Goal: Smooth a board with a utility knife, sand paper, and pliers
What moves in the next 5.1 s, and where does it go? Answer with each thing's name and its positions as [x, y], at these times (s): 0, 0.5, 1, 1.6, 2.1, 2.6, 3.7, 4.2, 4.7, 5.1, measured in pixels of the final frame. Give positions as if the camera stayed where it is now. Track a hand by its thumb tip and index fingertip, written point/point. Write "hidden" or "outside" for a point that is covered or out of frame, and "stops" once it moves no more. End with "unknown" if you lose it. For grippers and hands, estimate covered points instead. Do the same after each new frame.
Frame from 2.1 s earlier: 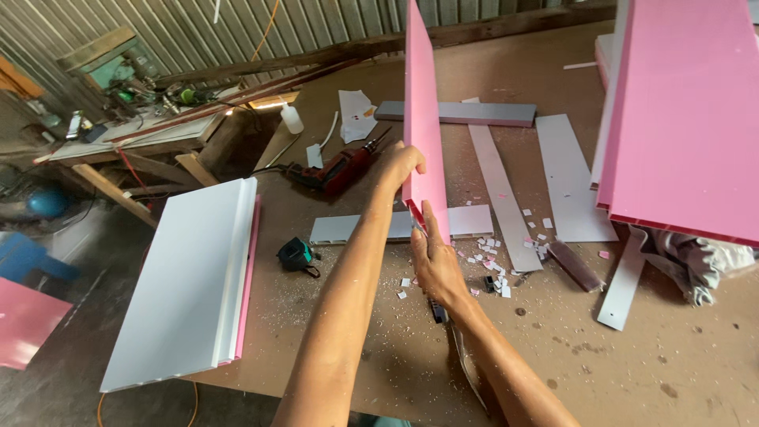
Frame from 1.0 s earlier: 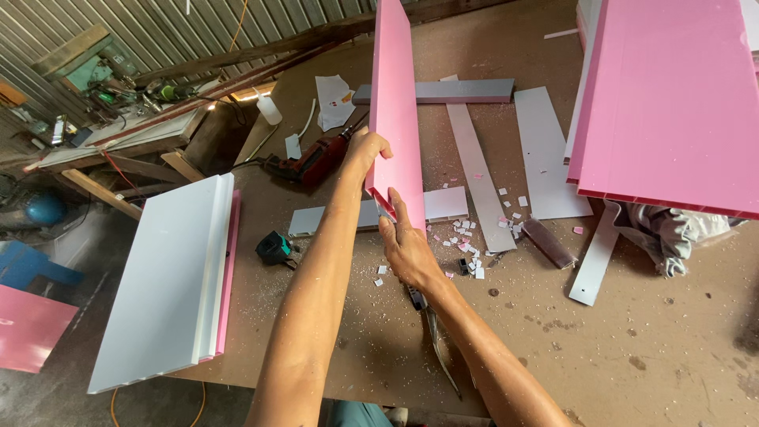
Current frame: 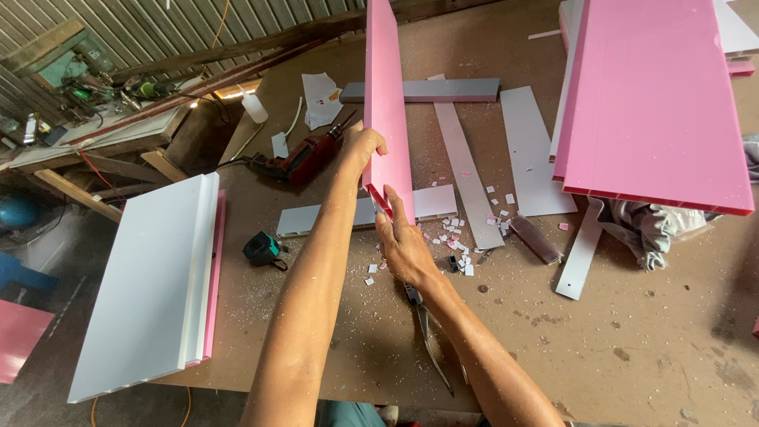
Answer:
silver utility knife: [395, 256] [394, 254] [388, 258] [391, 258] [395, 258] [407, 253] [471, 317] stops
left hand: [384, 152]/[379, 127] [377, 154]/[373, 129] [377, 154]/[372, 130] [381, 152]/[378, 134] [388, 150]/[384, 131] [396, 140]/[382, 121] [406, 141]/[391, 118] [397, 134]/[391, 117] [403, 148]/[401, 137] [398, 137]/[393, 123]
right hand: [379, 212]/[383, 187] [373, 215]/[377, 190] [373, 218]/[375, 192] [378, 214]/[381, 191] [385, 213]/[389, 189] [395, 219]/[395, 195] [383, 238]/[395, 189] [386, 237]/[395, 192] [399, 245]/[400, 204] [420, 250]/[427, 235]

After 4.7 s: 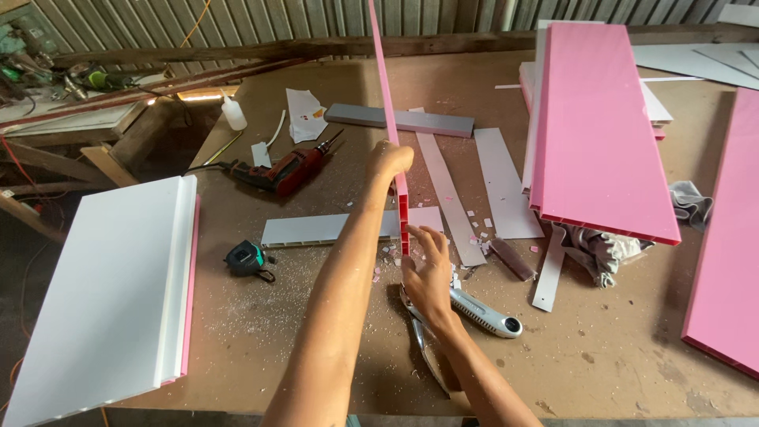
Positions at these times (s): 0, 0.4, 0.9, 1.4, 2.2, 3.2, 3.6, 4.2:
pink hollow plastic board: [391, 130] [388, 127] [375, 175] [367, 193] [367, 125] [448, 219] [453, 202] [422, 192]
left hand: [409, 172]/[402, 161] [401, 161]/[394, 148] [348, 195]/[350, 179] [285, 314]/[290, 254] outside/[316, 7] [464, 111]/[425, 127] [472, 78]/[449, 106] [411, 102]/[419, 135]
right hand: [407, 259]/[410, 222] [422, 266]/[424, 253] [423, 243]/[405, 240] [431, 217]/[433, 181] [573, 206]/[554, 152] outside/[663, 400] unknown

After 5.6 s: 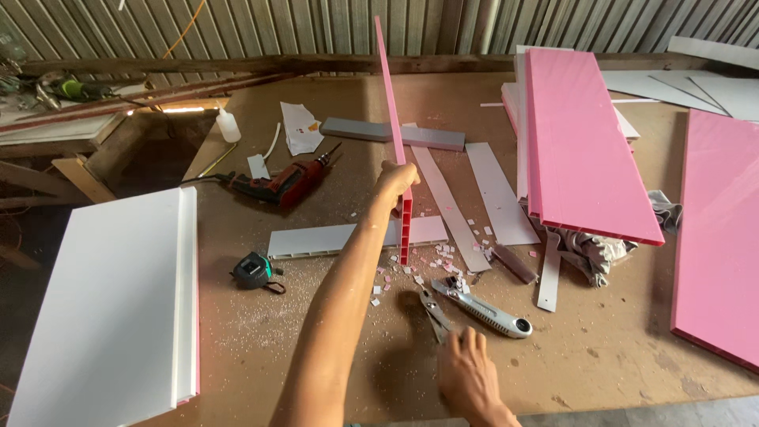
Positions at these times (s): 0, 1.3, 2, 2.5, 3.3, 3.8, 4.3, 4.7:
metal slip-joint pliers: [440, 325] [425, 258] [422, 255] [419, 250] [417, 250] [434, 231] [417, 251] [431, 246]
left hand: [414, 185]/[393, 171] [420, 175]/[405, 166] [417, 172]/[402, 165] [419, 171]/[406, 165] [420, 173]/[406, 166] [423, 179]/[406, 167] [426, 186]/[407, 168] [428, 178]/[412, 168]
right hand: [448, 351]/[449, 344] [413, 260]/[413, 278] [413, 251]/[409, 278] [413, 246]/[409, 277] [416, 266]/[413, 278] [437, 260]/[439, 275] [416, 266]/[415, 273] [433, 264]/[433, 273]

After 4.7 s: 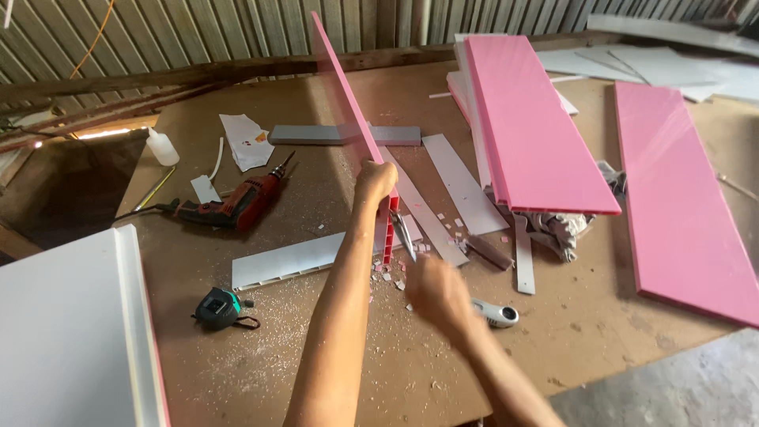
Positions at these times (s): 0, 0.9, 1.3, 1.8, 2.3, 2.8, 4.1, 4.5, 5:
pink hollow plastic board: [364, 138] [359, 140] [360, 144] [353, 140] [351, 142] [348, 144] [345, 144] [347, 143] [353, 146]
silver utility knife: [484, 311] [484, 311] [484, 311] [484, 311] [452, 288] [385, 276] [370, 264] [370, 262] [383, 264]
metal slip-joint pliers: [409, 249] [402, 249] [393, 265] [399, 330] [406, 342] stops
left hand: [394, 179]/[375, 169] [392, 188]/[372, 174] [390, 191]/[370, 174] [378, 178]/[368, 169] [378, 172]/[369, 167] [381, 176]/[365, 169] [383, 176]/[365, 169] [384, 176]/[361, 169] [385, 189]/[360, 172]
right hand: [414, 267]/[415, 275] [405, 274]/[410, 274] [391, 283]/[394, 286] [391, 355]/[414, 340] [459, 297]/[464, 289] [397, 238]/[393, 215] [392, 225]/[387, 210] [393, 224]/[387, 208] [390, 226]/[378, 212]

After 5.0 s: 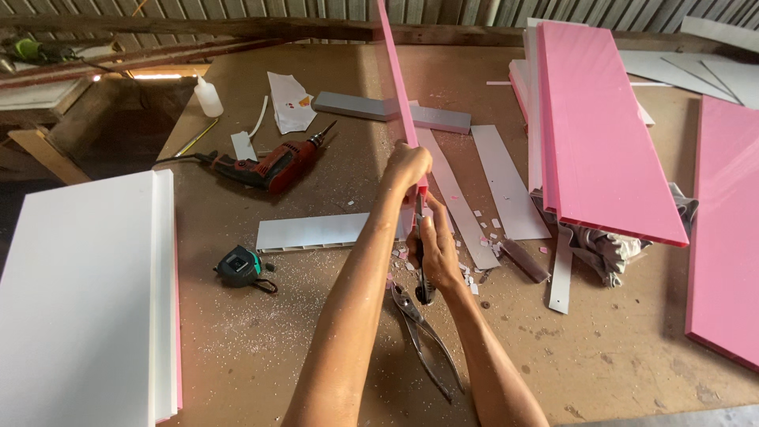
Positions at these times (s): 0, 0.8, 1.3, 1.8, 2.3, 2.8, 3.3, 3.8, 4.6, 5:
pink hollow plastic board: [406, 121] [406, 119] [412, 125] [416, 120] [415, 122] [404, 117] [393, 110] [391, 112] [394, 120] [396, 120]
silver utility knife: [421, 255] [427, 261] [429, 260] [426, 253] [428, 258] [430, 258] [430, 256] [434, 259] stops
left hand: [432, 174]/[407, 151] [431, 174]/[408, 155] [437, 173]/[413, 153] [437, 172]/[414, 151] [442, 175]/[415, 152] [428, 162]/[410, 152] [436, 158]/[414, 151] [438, 158]/[413, 151] [444, 159]/[408, 151] [446, 157]/[411, 150]
right hand: [430, 214]/[419, 197] [426, 217]/[419, 191] [429, 215]/[421, 191] [422, 220]/[426, 189] [436, 221]/[427, 196] [434, 220]/[429, 197] [439, 213]/[435, 197] [441, 214]/[436, 198] [452, 211]/[441, 205] [458, 209]/[448, 205]

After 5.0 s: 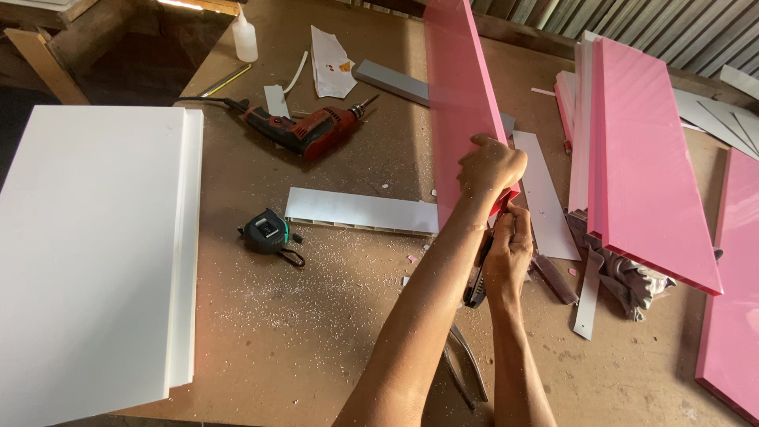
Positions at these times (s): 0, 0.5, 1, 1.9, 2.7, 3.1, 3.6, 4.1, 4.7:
pink hollow plastic board: [466, 107] [467, 108] [469, 108] [488, 116] [474, 111] [474, 115] [481, 115] [468, 114] [470, 116]
left hand: [514, 158]/[470, 143] [510, 157]/[469, 142] [507, 156]/[468, 143] [505, 170]/[474, 143] [482, 164]/[458, 144] [482, 165]/[461, 146] [491, 169]/[468, 144] [478, 161]/[455, 141] [479, 162]/[457, 142]
right hand: [517, 216]/[505, 208] [509, 216]/[495, 204] [508, 216]/[496, 205] [494, 218]/[486, 195] [504, 214]/[490, 190] [510, 212]/[491, 191] [509, 214]/[496, 191] [508, 213]/[492, 191] [499, 214]/[489, 192]

